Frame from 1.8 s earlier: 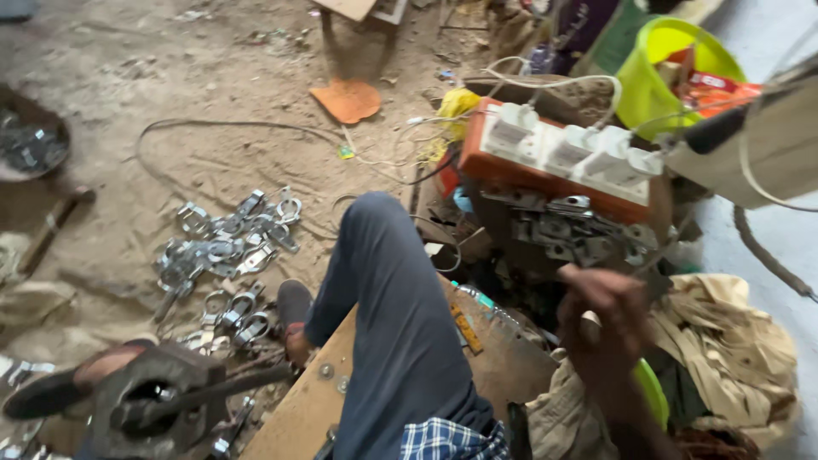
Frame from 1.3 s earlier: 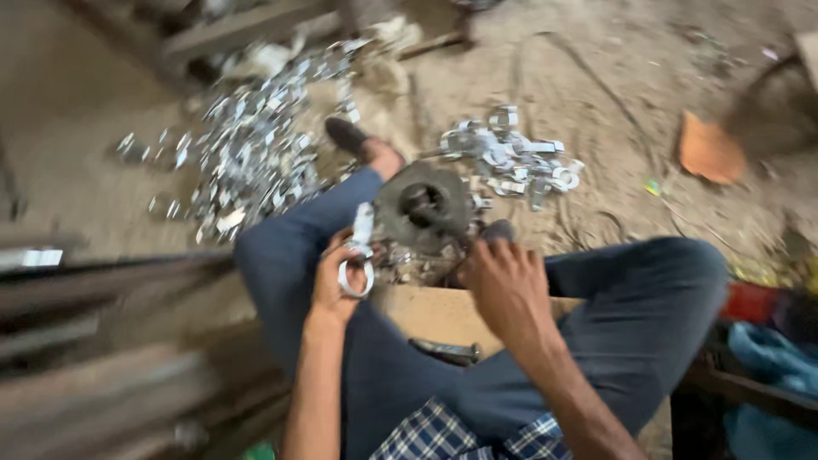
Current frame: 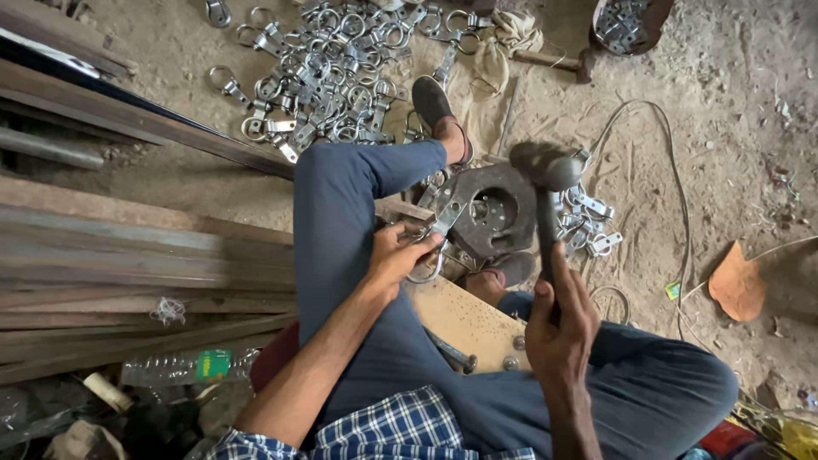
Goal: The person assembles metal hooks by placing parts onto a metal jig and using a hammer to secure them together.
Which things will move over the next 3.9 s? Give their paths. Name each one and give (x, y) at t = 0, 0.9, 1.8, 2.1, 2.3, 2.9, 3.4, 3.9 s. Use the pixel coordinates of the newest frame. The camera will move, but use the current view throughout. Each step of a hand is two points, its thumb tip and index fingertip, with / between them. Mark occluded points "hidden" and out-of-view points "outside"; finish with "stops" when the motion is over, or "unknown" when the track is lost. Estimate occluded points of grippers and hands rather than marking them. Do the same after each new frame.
ball-peen hammer: (547, 211) (540, 210) (506, 206) (552, 205) (527, 234) (507, 243) stops
left hand: (437, 237)/(431, 234) (441, 239)/(434, 234) (442, 242)/(436, 236) (441, 240)/(436, 233) (441, 242)/(436, 233) (449, 251)/(449, 231) (444, 237)/(447, 238) (447, 233)/(440, 226)
right hand: (545, 286)/(558, 248) (532, 282)/(539, 247) (516, 265)/(522, 226) (548, 271)/(561, 236) (529, 288)/(534, 257) (522, 303)/(524, 268) stops

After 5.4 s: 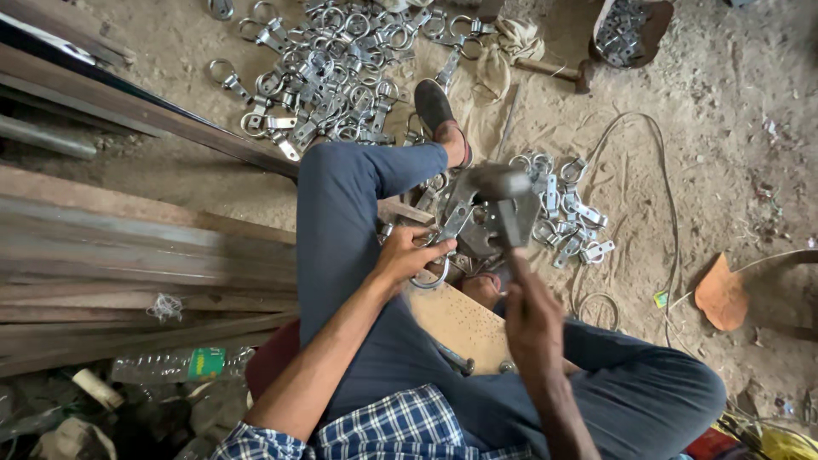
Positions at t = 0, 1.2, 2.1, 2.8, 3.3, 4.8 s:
ball-peen hammer: (507, 222) (484, 234) (505, 242) (506, 241) (571, 238) (481, 241)
steel ring hook with flat tab: (442, 240) (440, 243) (437, 223) (440, 231) (444, 235) (437, 240)
left hand: (452, 245)/(449, 244) (454, 250)/(446, 232) (438, 239)/(434, 216) (448, 241)/(442, 227) (450, 246)/(444, 240) (448, 243)/(444, 236)
right hand: (514, 284)/(517, 246) (498, 296)/(502, 258) (514, 302)/(520, 263) (516, 302)/(520, 265) (553, 297)/(568, 269) (501, 301)/(501, 261)

